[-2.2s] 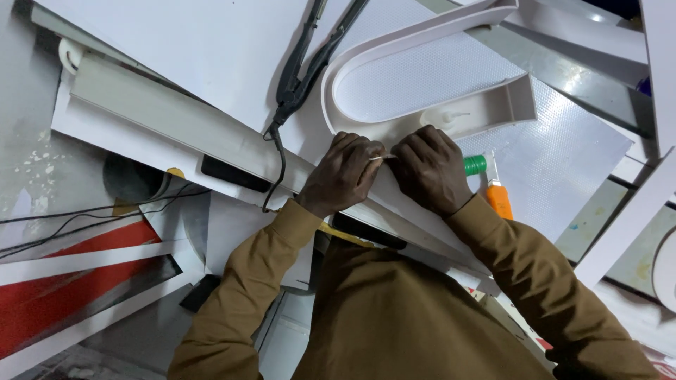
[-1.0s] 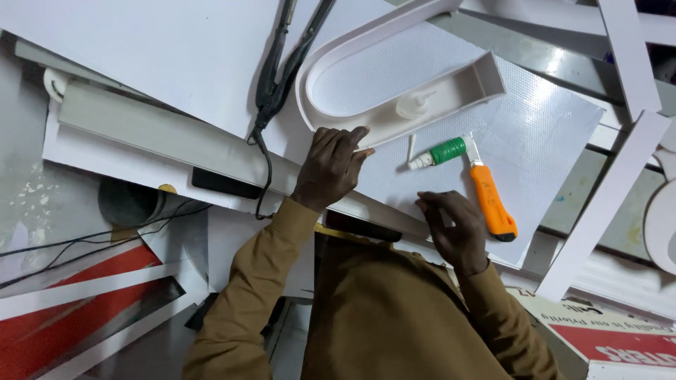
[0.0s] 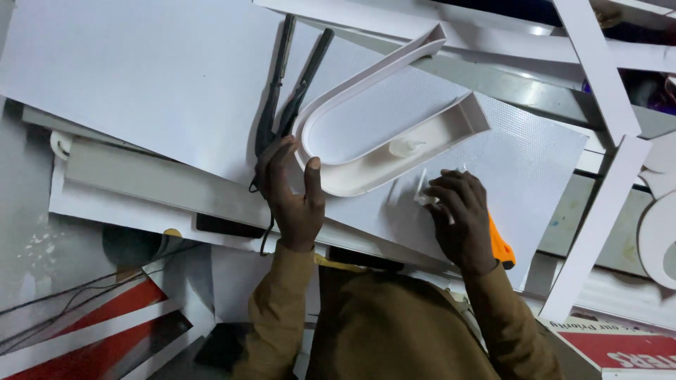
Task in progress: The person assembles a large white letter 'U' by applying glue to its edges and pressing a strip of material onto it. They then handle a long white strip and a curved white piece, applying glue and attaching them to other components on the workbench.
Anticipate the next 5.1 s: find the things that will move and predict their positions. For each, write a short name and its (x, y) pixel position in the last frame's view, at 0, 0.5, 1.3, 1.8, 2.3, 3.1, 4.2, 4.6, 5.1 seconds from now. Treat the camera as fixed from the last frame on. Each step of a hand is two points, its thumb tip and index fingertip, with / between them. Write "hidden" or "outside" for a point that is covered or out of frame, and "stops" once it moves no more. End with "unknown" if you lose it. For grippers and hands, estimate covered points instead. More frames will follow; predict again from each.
large letter U with white sides and tan face: (375, 164) (379, 160) (387, 167) (389, 162) (391, 163) (431, 192) (382, 264) (374, 251) (366, 289)
translucent glue bottle: (404, 147) (402, 147) (533, 169) stops
small green spray bottle: (427, 197) (427, 197) (427, 197) (427, 197) (427, 197) (427, 197) (428, 335) (428, 322) (439, 327)
left hand: (314, 158)/(299, 141) (326, 162)/(290, 142) (298, 173)/(278, 152) (306, 196)/(248, 187) (324, 187)/(299, 141) (363, 256)/(311, 197) (353, 333)/(294, 308) (338, 315)/(273, 275) (321, 337)/(251, 277)
right hand: (424, 200)/(426, 190) (392, 153)/(405, 135) (547, 192)/(593, 178) (396, 183)/(389, 184) (410, 182)/(392, 179) (481, 232)/(467, 216) (427, 283)/(400, 285) (430, 255)/(402, 267) (439, 247)/(410, 259)

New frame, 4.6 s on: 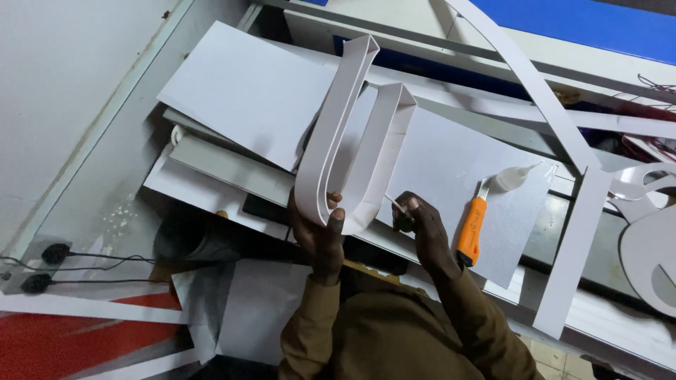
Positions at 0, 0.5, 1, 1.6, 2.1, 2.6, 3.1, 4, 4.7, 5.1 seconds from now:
large letter U with white sides and tan face: (372, 169) (362, 181) (338, 207) (347, 215) (332, 212) (333, 205) (339, 198) (341, 198) (388, 170) (344, 115)
small green spray bottle: (404, 217) (410, 213) (374, 239) (412, 221) (435, 186) stops
left hand: (341, 209)/(303, 182) (328, 202)/(292, 168) (329, 200)/(269, 141) (334, 199)/(291, 142) (310, 207)/(276, 157) (311, 199)/(274, 146) (307, 193)/(277, 144) (312, 192)/(280, 140) (356, 238)/(336, 186) (336, 184)/(309, 167)
right hand: (414, 199)/(395, 216) (420, 190)/(402, 209) (384, 223)/(371, 243) (412, 202)/(406, 220) (439, 199)/(438, 174) (437, 193)/(441, 179) (374, 214)/(366, 218) (360, 222)/(350, 227) (397, 182)/(397, 163) (380, 188)/(390, 163)

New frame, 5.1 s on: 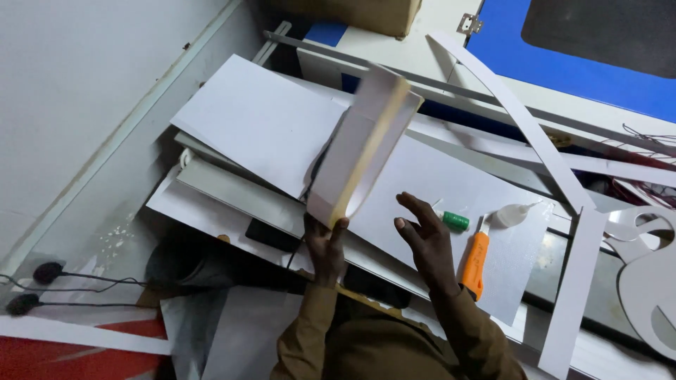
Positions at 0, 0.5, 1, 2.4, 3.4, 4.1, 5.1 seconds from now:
large letter U with white sides and tan face: (359, 148) (335, 176) (394, 184) (353, 221) (357, 210) (363, 216) (369, 223)
left hand: (350, 214)/(322, 195) (362, 217)/(364, 206) (373, 222)/(350, 187) (325, 199)/(328, 177) (384, 237)/(345, 183) (390, 255)/(355, 209) (384, 248)/(354, 205)
right hand: (394, 219)/(402, 195) (397, 224)/(409, 185) (414, 229)/(416, 220) (410, 242)/(413, 193) (399, 225)/(424, 203) (406, 231)/(420, 224) (410, 249)/(419, 255)

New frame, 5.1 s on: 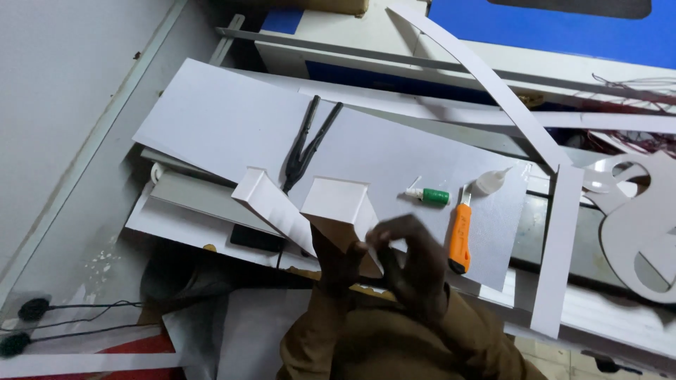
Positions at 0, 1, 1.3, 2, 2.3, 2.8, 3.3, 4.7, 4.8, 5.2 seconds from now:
large letter U with white sides and tan face: (336, 216) (322, 220) (324, 229) (334, 190) (331, 188) (318, 184) (307, 203) (345, 195) stops
left hand: (353, 240)/(321, 200) (302, 217)/(296, 186) (293, 216)/(326, 185) (369, 244)/(318, 182) (359, 241)/(319, 182) (352, 226)/(330, 193) (315, 239)/(314, 200) (360, 250)/(329, 206) (366, 253)/(331, 209) (369, 253)/(340, 211)
right hand: (374, 239)/(382, 244) (370, 260)/(363, 222) (371, 277)/(367, 224) (373, 266)/(375, 214) (368, 266)/(373, 209) (357, 257)/(359, 214) (386, 235)/(387, 202) (407, 219)/(410, 196) (411, 219)/(414, 199) (404, 212)/(408, 202)

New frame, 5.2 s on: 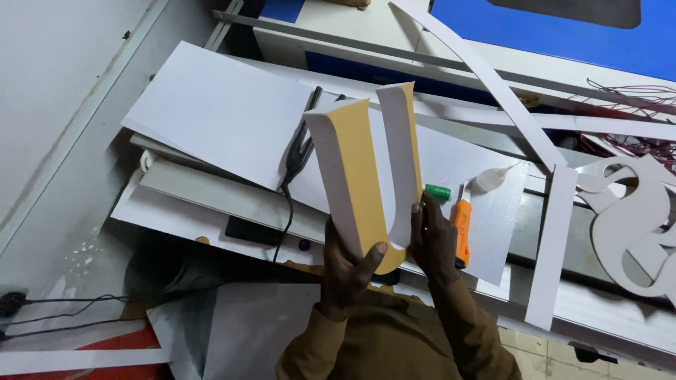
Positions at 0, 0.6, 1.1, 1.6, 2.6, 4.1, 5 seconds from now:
large letter U with white sides and tan face: (359, 188) (336, 192) (346, 188) (427, 178) (528, 71) (494, 43) (494, 43)
long white flexible strip: (491, 79) (491, 79) (491, 79) (491, 79) (491, 79) (382, 51) (241, 119)
left hand: (381, 245)/(351, 202) (359, 228)/(321, 191) (372, 225)/(348, 184) (479, 212)/(468, 176) (526, 91)/(505, 77) (430, 80)/(424, 73) (434, 212)/(406, 154)
right hand: (412, 205)/(415, 195) (412, 208)/(405, 198) (426, 244)/(416, 219) (518, 258)/(510, 227) (594, 105)/(579, 107) (557, 141)/(542, 136) (451, 226)/(462, 196)

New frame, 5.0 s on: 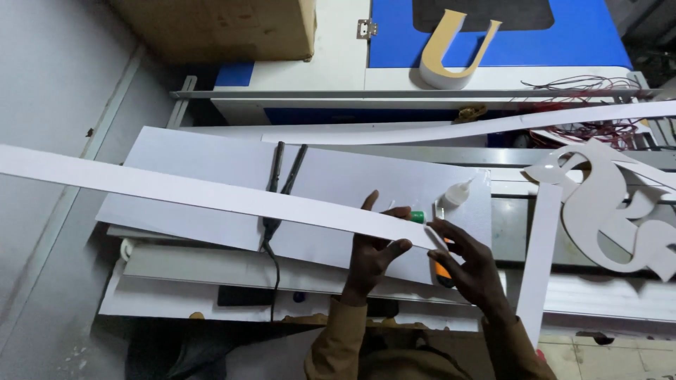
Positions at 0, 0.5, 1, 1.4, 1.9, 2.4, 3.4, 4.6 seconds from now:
long white flexible strip: (211, 196) (323, 238) (363, 213) (378, 185) (390, 149) (498, 104) (500, 75) (449, 50)
longer curved white strip: (481, 127) (481, 127) (481, 127) (481, 127) (481, 127) (481, 127) (481, 127) (455, 106)
left hand: (411, 244)/(373, 194) (420, 267)/(393, 233) (489, 309)/(467, 258) (502, 304)/(490, 261) (461, 263)/(456, 236) (418, 227)/(420, 208) (437, 134)/(434, 122) (395, 123)/(414, 100)
right hand: (430, 252)/(433, 222) (485, 298)/(483, 271) (505, 348)/(502, 288) (506, 339)/(499, 288) (487, 297)/(492, 258) (508, 240)/(536, 209) (526, 160)/(525, 140) (505, 160)/(514, 139)

